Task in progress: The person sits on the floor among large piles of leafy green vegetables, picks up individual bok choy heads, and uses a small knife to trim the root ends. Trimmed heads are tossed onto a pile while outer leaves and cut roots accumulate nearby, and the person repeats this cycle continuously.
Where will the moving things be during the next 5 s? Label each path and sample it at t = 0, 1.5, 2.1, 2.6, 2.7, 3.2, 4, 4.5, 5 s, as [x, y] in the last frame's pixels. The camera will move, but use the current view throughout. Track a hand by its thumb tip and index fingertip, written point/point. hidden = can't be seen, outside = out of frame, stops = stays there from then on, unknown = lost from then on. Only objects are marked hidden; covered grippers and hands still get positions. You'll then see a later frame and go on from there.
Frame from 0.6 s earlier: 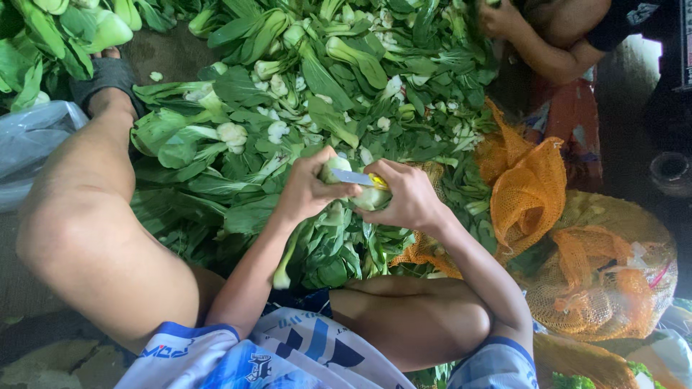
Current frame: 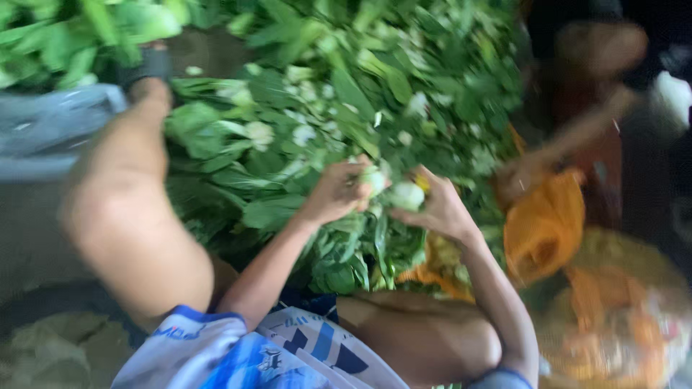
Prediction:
small yellow-handled knife: [418, 184] [411, 183] [398, 208] [405, 125] [403, 92] [383, 93] [372, 108] [329, 234] [383, 197]
plump bok choy head: hidden [322, 36] [311, 42] [302, 65] [305, 64] [293, 60] [314, 18] [278, 138] [281, 123]
slender bok choy head: hidden hidden hidden [292, 57] [291, 58] [274, 51] [279, 21] [252, 131] [247, 90]
large leafy bok choy bunch: [387, 73] [387, 73] [387, 73] [387, 73] [387, 73] [365, 99] [330, 100] [284, 222] [322, 206]
left hand: [373, 191]/[386, 185] outside [302, 66]/[309, 31] [279, 70]/[279, 53] [283, 74]/[288, 53] [289, 76]/[266, 69] [294, 53]/[294, 51] [260, 162]/[265, 150] [300, 147]/[281, 113]
right hand: [393, 216]/[403, 183] [402, 193]/[395, 190] [394, 212]/[387, 211] [399, 121]/[399, 123] [396, 90]/[399, 90] [375, 81]/[379, 81] [357, 111]/[370, 97] [323, 245]/[327, 236] [374, 206]/[378, 207]

